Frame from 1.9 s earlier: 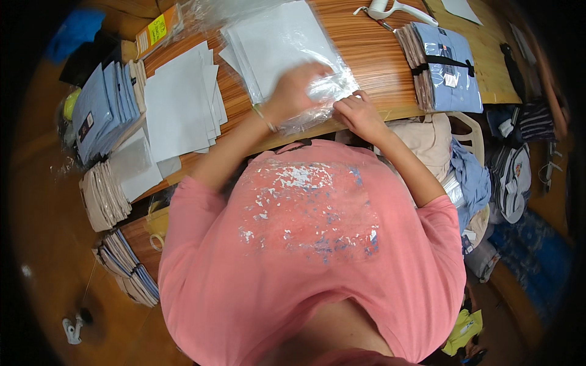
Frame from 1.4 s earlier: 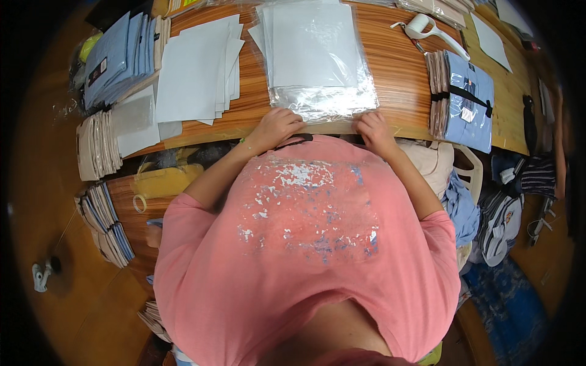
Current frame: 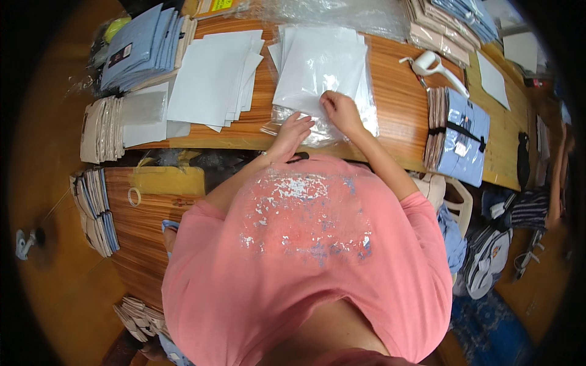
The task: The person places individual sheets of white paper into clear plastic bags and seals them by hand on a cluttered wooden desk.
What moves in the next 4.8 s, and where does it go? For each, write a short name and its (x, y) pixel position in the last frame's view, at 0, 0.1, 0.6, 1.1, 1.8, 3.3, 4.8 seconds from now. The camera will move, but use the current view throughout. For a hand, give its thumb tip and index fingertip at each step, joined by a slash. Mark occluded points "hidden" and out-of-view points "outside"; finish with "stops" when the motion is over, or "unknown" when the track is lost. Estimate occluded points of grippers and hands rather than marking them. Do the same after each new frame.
clear plastic bag: (316, 81) (315, 82) (318, 78) (324, 6) (336, 10) hidden hidden
white paper sheet: (319, 70) (322, 73) (318, 76) (232, 59) (207, 81) stops
left hand: (305, 122)/(302, 113) (295, 115)/(290, 107) (287, 96)/(294, 92) (207, 90)/(208, 87) (308, 82)/(316, 76) unknown
right hand: (320, 106)/(320, 103) (314, 100)/(314, 100) (371, 61)/(374, 62) (370, 5)/(375, 5) (332, 90)/(330, 75) (341, 149)/(339, 145) (365, 144)/(364, 140)

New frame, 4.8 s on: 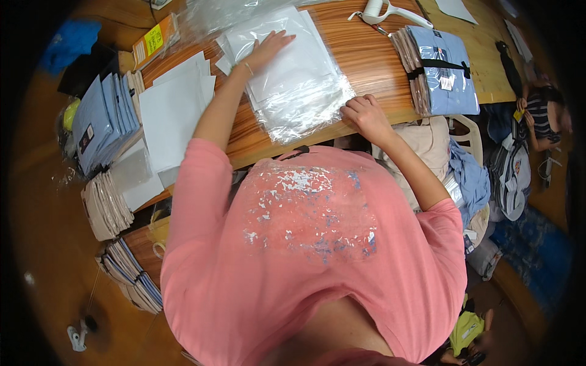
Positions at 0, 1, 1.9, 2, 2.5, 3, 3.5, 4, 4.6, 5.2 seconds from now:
clear plastic bag: (293, 73) (289, 74) (291, 76) (291, 76) (287, 79) (281, 81) (271, 90) (217, 79) outside outside
white paper sheet: (284, 53) (284, 53) (284, 53) (284, 53) (284, 53) (273, 71) (265, 84) (213, 74) (174, 122) (176, 118)
left hand: (292, 47)/(293, 35) (275, 134)/(275, 131) (272, 136)/(270, 135) (272, 135)/(270, 135) (269, 140)/(255, 132) (284, 134)/(288, 126) (274, 133)/(271, 126) (207, 136)/(206, 123) (177, 150)/(170, 157) (246, 118)/(236, 104)
right hand: (350, 117)/(347, 112) (351, 114)/(345, 110) (340, 117)/(344, 118) (339, 117)/(343, 117) (341, 121)/(350, 109) (332, 79)/(327, 67) (278, 42)/(283, 34) (243, 14)/(236, 13) outside (279, 3)/outside

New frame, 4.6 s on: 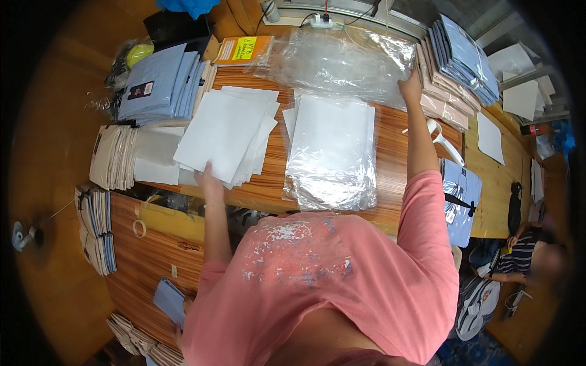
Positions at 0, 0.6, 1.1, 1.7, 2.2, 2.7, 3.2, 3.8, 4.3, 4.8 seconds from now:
clear plastic bag: (348, 62) (337, 69) (342, 86) hidden hidden hidden hidden hidden hidden hidden
left hand: (209, 161)/(198, 161) (283, 174)/(282, 159) (341, 145)/(349, 131) unknown
right hand: (400, 80)/(409, 70) (361, 92)/(365, 79) (337, 187)/(327, 173) (332, 181)/(330, 178) (332, 222)/(331, 217) (360, 185)/(358, 180) (365, 200)/(362, 195) (365, 208)/(360, 198) (358, 212)/(356, 210) (359, 201)/(361, 199)

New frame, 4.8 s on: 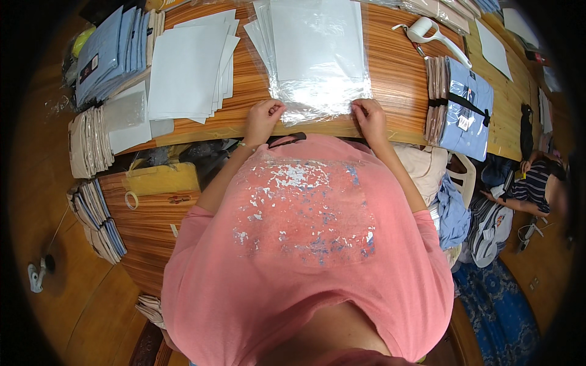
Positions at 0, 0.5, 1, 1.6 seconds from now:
clear plastic bag: (319, 60) (322, 61) (313, 58) (300, 66)
white paper sheet: (316, 39) (316, 39) (314, 40) (299, 60)
left hand: (285, 108)/(280, 106) (284, 105)/(276, 100) (319, 102)/(318, 89) (273, 85)/(271, 80)
right hand: (354, 106)/(355, 103) (358, 103)/(374, 95) (333, 76)/(334, 72) (353, 48)/(362, 41)

